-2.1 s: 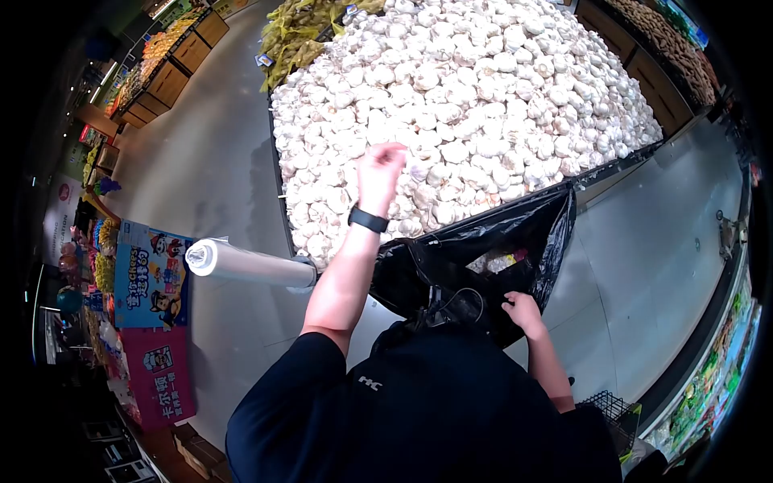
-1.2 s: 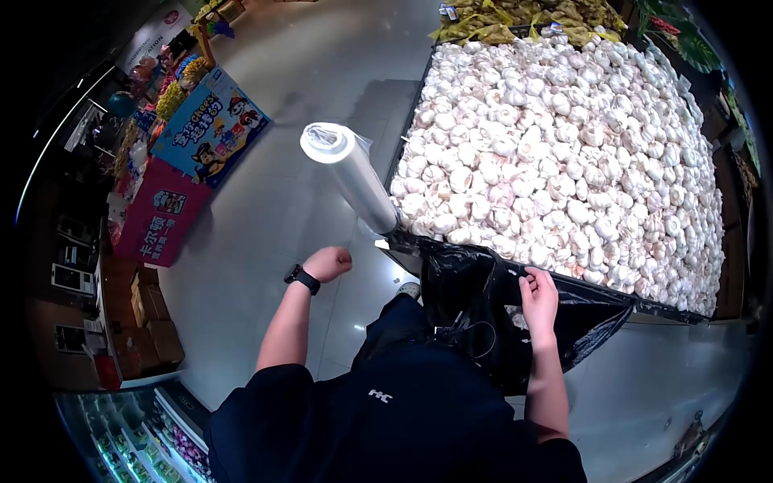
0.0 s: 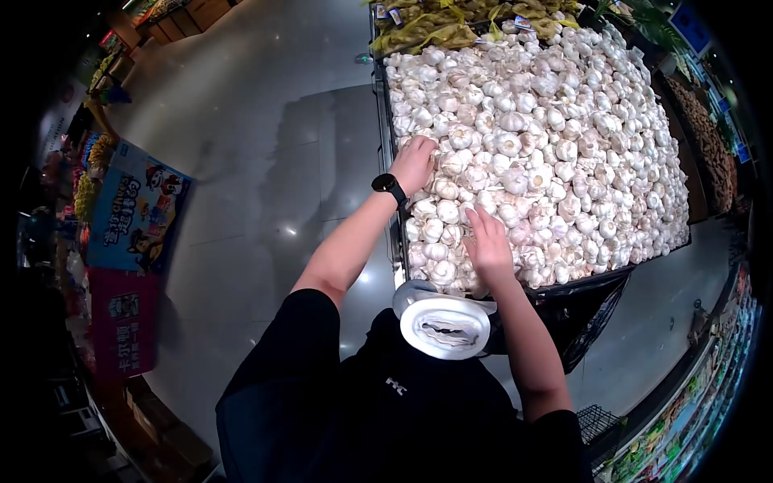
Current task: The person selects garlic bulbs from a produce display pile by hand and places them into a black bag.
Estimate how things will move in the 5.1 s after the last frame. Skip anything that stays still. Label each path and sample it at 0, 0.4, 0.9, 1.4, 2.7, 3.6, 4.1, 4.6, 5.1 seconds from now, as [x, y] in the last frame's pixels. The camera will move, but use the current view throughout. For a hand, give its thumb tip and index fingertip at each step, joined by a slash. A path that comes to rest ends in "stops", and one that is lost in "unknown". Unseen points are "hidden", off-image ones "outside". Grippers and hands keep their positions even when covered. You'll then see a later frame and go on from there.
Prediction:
black plastic bag: [574, 314] [574, 314] [574, 314] [574, 314] [574, 314] [590, 299] [575, 319] [567, 323] [587, 334]
thin scrap of garlic skin: hidden hidden hidden [467, 160] [447, 81] [446, 47] [443, 11] [603, 337] hidden
left hand: [437, 164]/[435, 144] [453, 171]/[460, 159] [463, 172]/[469, 167] [463, 161]/[464, 159] [455, 87]/[450, 89] [501, 76]/[499, 74] [457, 18]/[459, 11] [600, 344]/[604, 338] [609, 282]/[613, 277]
right hand: [468, 242]/[471, 212] [479, 238]/[484, 226] [478, 237]/[484, 226] [486, 237]/[494, 224] [560, 317]/[563, 311] [546, 307]/[551, 301] [553, 308]/[554, 302] [554, 351]/[558, 340] [597, 336]/[600, 326]

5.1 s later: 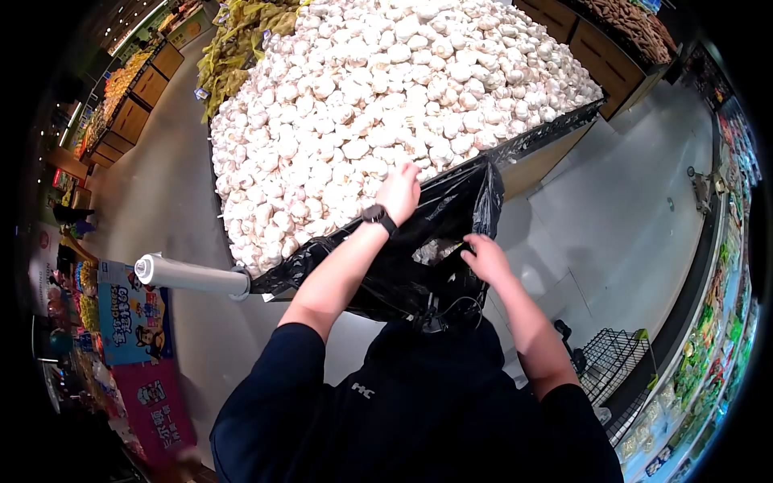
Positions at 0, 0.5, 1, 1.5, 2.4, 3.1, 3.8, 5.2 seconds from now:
black plastic bag: [417, 256] [397, 233] stops
white garlic bulb: hidden [441, 150] [440, 147] [319, 143] hidden hidden hidden hidden
left hand: [416, 186]/[419, 178] [395, 146]/[379, 135] [308, 191]/[288, 187] [311, 175]/[291, 161] [354, 130]/[348, 113] [286, 184]/[269, 180] [361, 179]/[342, 161] [358, 180]/[343, 168]
right hand: [463, 254]/[466, 240] [445, 165]/[436, 149] [436, 155]/[431, 142] [323, 144]/[319, 135] [398, 108]/[396, 107] [407, 144]/[403, 137] [371, 104]/[369, 93] [371, 108]/[372, 99]

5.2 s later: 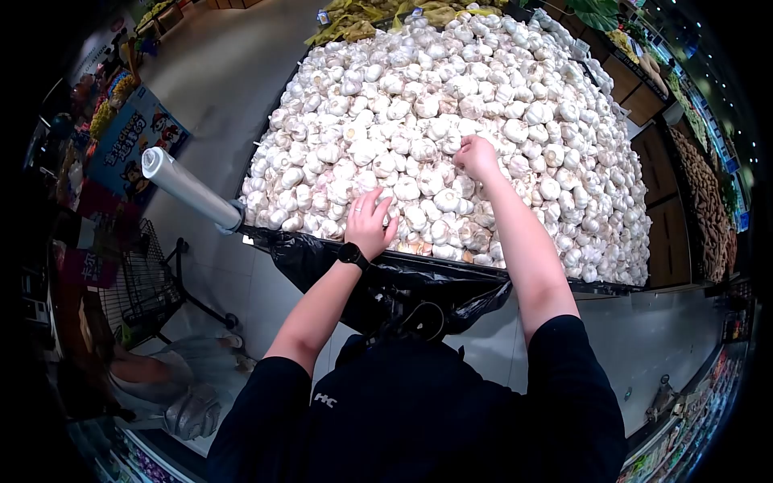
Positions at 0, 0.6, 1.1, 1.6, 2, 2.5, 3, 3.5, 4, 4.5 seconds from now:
bunch of loose garlic skins: [460, 151] [456, 151] [448, 145] [446, 147] [453, 160] [446, 150] [447, 170] [454, 151] [469, 121] [468, 129]
left hand: [393, 218]/[388, 199] [393, 219]/[388, 201] [393, 219]/[389, 200] [392, 219]/[388, 200] [393, 219]/[388, 202] [392, 219]/[388, 202] [393, 219]/[389, 203] [392, 218]/[388, 206] [393, 219]/[387, 207] [376, 248]/[372, 231]
right hand: [453, 160]/[461, 151] [445, 157]/[455, 152] [442, 142]/[444, 147] [459, 158]/[453, 155] [461, 164]/[452, 161] [443, 156]/[445, 151] [444, 157]/[446, 151] [448, 143]/[449, 140] [464, 116]/[465, 114] [470, 126]/[471, 122]

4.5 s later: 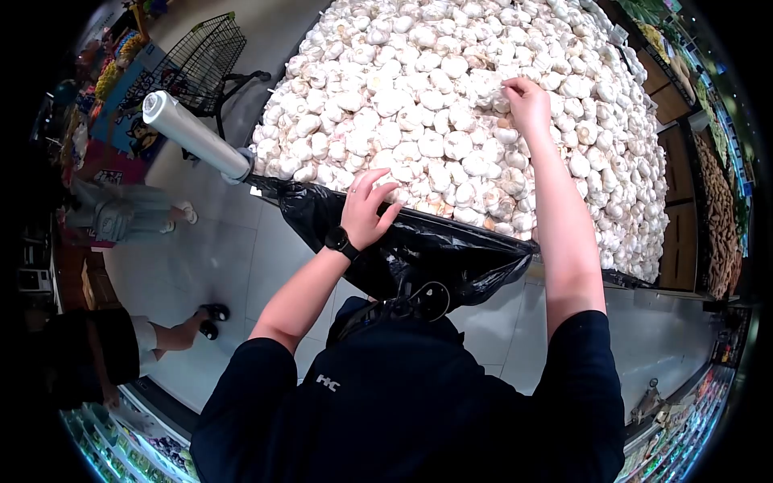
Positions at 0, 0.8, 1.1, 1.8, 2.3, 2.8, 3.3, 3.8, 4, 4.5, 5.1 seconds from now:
black plastic bag: [411, 251] [411, 251] [414, 253] [409, 256] [409, 256] [409, 256] [411, 247] [435, 261] stops
bunch of loose garlic skins: [504, 91] [434, 261] hidden hidden hidden hidden hidden hidden hidden hidden hidden
left hand: [396, 204]/[395, 186] [415, 211]/[417, 202] [423, 170]/[421, 163] [418, 158]/[416, 157] [403, 243]/[401, 241] [398, 201]/[403, 183] [412, 271]/[421, 263] [456, 251]/[466, 241] [488, 253]/[498, 243] [508, 256]/[512, 246] [533, 223]/[543, 215]
right hand: [506, 88]/[507, 84] [440, 277]/[432, 262] [456, 306]/[458, 301] [485, 199]/[484, 195] [486, 195]/[482, 190] [484, 190]/[484, 189] [444, 265]/[446, 262] [560, 249]/[572, 240] [562, 248]/[566, 246] [568, 246]/[566, 236] [569, 238]/[569, 235]

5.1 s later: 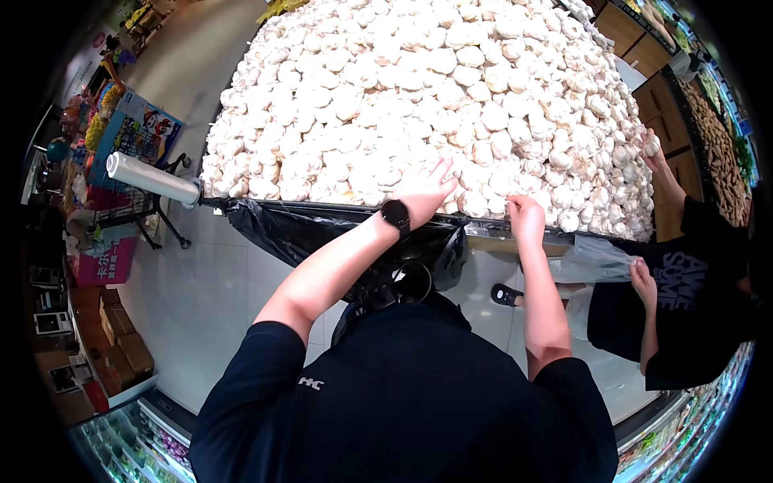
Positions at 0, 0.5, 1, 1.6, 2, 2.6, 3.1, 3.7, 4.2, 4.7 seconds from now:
black plastic bag: [350, 248] [350, 248] [350, 248] [350, 248] [350, 248] [350, 248] [340, 239] stops
small garlic skin scraps: [511, 204] [390, 251] hidden hidden hidden hidden hidden hidden hidden hidden
white flake of garlic skin: hidden hidden [465, 126] [461, 118] [377, 208] [377, 208] [377, 208] [374, 209] hidden hidden
left hand: [440, 192]/[451, 180] [428, 180]/[439, 168] [439, 140]/[455, 128] [346, 100]/[350, 93] [384, 107]/[394, 98] [386, 99]/[388, 101] [333, 268]/[340, 257] [322, 273]/[327, 260] [315, 273]/[321, 259] [310, 282]/[314, 269]
right hand: [510, 203]/[510, 199] [405, 252]/[399, 251] [467, 132]/[471, 129] [462, 119]/[464, 116] [398, 237]/[389, 227] [416, 61]/[413, 57] [418, 61]/[416, 60] [355, 188]/[352, 187] [374, 107]/[371, 100] [378, 107]/[376, 104]

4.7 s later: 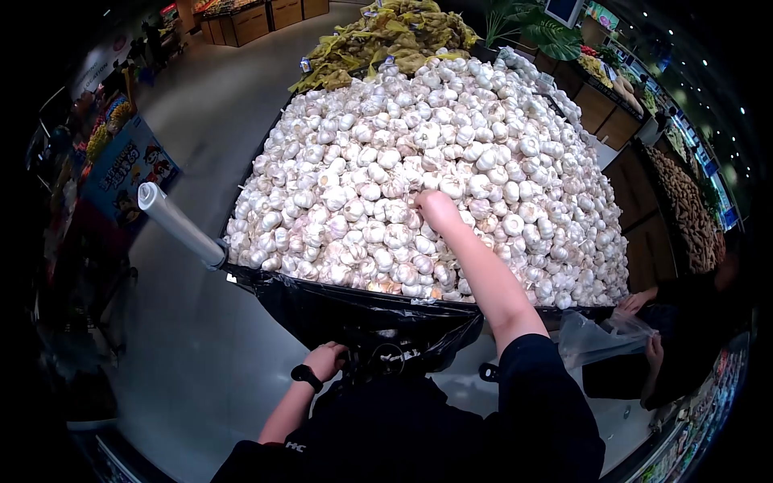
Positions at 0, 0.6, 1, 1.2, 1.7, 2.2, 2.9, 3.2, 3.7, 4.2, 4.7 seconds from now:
papery garlic husks: hidden hidden hidden [463, 116] hidden hidden [407, 83] [396, 82] [351, 81] [341, 74] [346, 74]
left hand: [342, 361]/[346, 349] [356, 339]/[359, 333] [388, 268]/[384, 244] [394, 264]/[389, 239] stops
right hand: [423, 208]/[421, 205] [415, 347]/[412, 336] [467, 192]/[474, 181] [463, 123]/[465, 114] [451, 97]/[450, 97] [384, 82]/[382, 81] [411, 86]/[405, 83] [402, 82]/[396, 81] [356, 88]/[355, 85] [345, 89]/[345, 85] [330, 104]/[334, 106]

